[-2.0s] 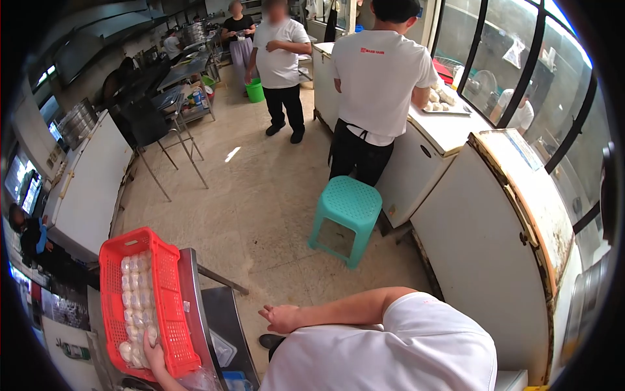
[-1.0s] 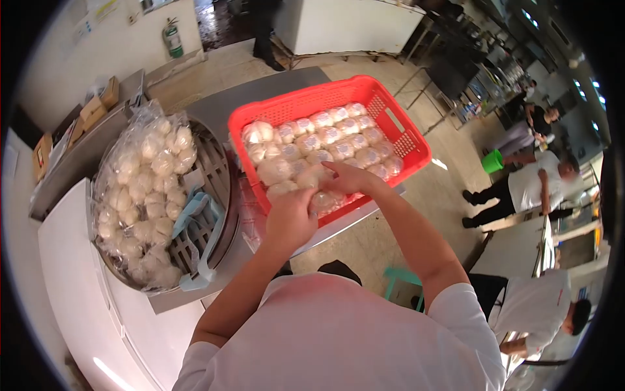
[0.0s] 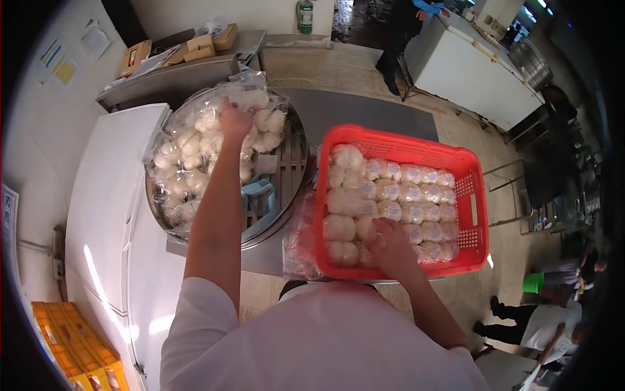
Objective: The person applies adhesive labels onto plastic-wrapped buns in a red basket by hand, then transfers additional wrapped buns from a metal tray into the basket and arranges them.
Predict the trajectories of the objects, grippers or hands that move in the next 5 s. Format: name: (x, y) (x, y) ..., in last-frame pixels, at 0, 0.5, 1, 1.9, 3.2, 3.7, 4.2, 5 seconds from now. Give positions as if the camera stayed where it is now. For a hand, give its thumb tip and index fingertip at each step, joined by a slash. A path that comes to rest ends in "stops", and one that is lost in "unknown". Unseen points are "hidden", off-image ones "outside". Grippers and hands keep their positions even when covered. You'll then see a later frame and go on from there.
plastic-wrapped white bun: (248, 100) (345, 186) (389, 220) (365, 207) hidden (369, 210) stops
plastic-wrapped white bun: hidden hidden hidden hidden (357, 197) (402, 244) (385, 175) (364, 187)
left hand: (250, 107)/(233, 101) (322, 172)/(329, 164) (387, 225)/(383, 211) (382, 260)/(389, 239) (359, 192)/(360, 184) (402, 224)/(408, 224) (397, 239)/(393, 210) (340, 172)/(344, 164)
right hand: (368, 243)/(376, 221) (360, 216)/(364, 189) (384, 236)/(392, 208) (364, 194)/(372, 203) (344, 215)/(343, 192) (407, 258)/(413, 223) (390, 169)/(387, 170) (364, 178)/(374, 169)

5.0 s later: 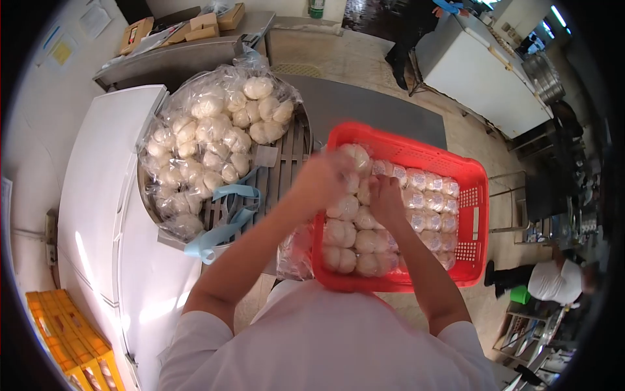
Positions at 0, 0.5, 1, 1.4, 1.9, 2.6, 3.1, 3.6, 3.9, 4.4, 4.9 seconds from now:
plastic-wrapped white bun: hidden (294, 110) (385, 230) (418, 280) (454, 310) (445, 309) (453, 284) (445, 227) (440, 232) (433, 231) (431, 231)
left hand: (346, 178)/(350, 170) (268, 98)/(274, 97) (382, 191)/(391, 192) (427, 232)/(433, 238) (451, 324)/(458, 290) (441, 304)/(450, 289) (439, 312)/(464, 282) (456, 220)/(453, 220) (455, 215)/(450, 224) (442, 215)/(447, 220) (434, 216)/(445, 221)
right hand: (369, 183)/(380, 173) (381, 184)/(399, 165) (409, 179)/(402, 181) (438, 258)/(439, 247) (495, 273)/(478, 271) (452, 321)/(463, 292) (477, 276)/(464, 271) (455, 261)/(458, 257) (440, 259)/(447, 259) (440, 260)/(442, 262) (439, 260)/(441, 262)

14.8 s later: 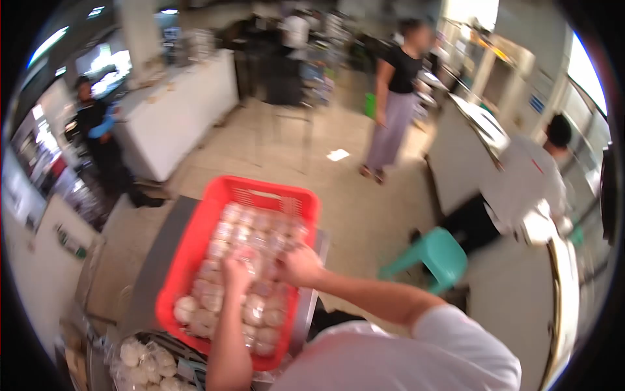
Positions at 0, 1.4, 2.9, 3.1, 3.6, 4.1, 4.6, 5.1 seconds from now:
plastic-wrapped white bun: (250, 264) (249, 269) (195, 278) (194, 285) stops
plastic-wrapped white bun: hidden hidden (187, 390) (187, 390) (187, 390) outside (199, 379) (232, 340)
left hand: (242, 260)/(250, 250) (241, 248)/(244, 247) (228, 300)/(217, 303) (242, 320)/(232, 323) (237, 329)/(232, 330) outside outside (235, 339)/(216, 335)
right hand: (278, 267)/(284, 264) (281, 270)/(282, 262) (190, 279)/(190, 278) (183, 286)/(187, 280) (179, 288)/(188, 272) (192, 307)/(186, 280) outside/(185, 387) (192, 338)/(195, 345)

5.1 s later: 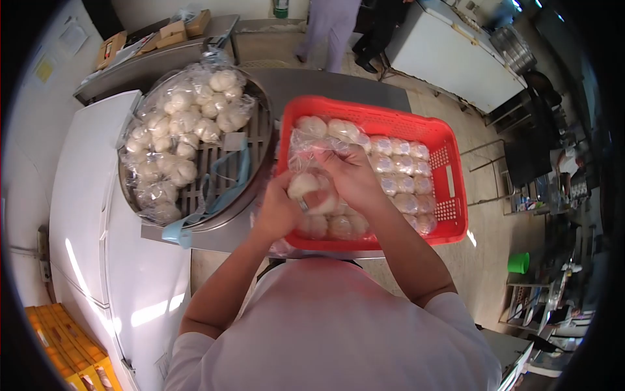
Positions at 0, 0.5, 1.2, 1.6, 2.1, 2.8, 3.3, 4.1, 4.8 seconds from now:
plastic-wrapped white bun: (311, 191) (394, 189) (367, 220) (364, 226) (369, 223) hidden hidden (376, 226) (376, 226)
plastic-wrapped white bun: (234, 116) (234, 116) (234, 116) (234, 116) (233, 114) (332, 182) (351, 202) (360, 205) (368, 200)
left hand: (322, 196)/(316, 173) (389, 207)/(387, 201) (361, 228)/(360, 223) (311, 197)/(309, 192) (231, 126)/(225, 123) (318, 163)/(324, 158) (385, 217)/(362, 193) (353, 211)/(352, 204) (355, 204)/(354, 191)
right hand: (315, 147)/(303, 153) (394, 201)/(397, 175) (362, 230)/(360, 216) (351, 228)/(363, 211) (343, 213)/(360, 210) (311, 195)/(310, 175) (383, 183)/(371, 176) (365, 191)/(369, 194) (366, 185)/(374, 187)

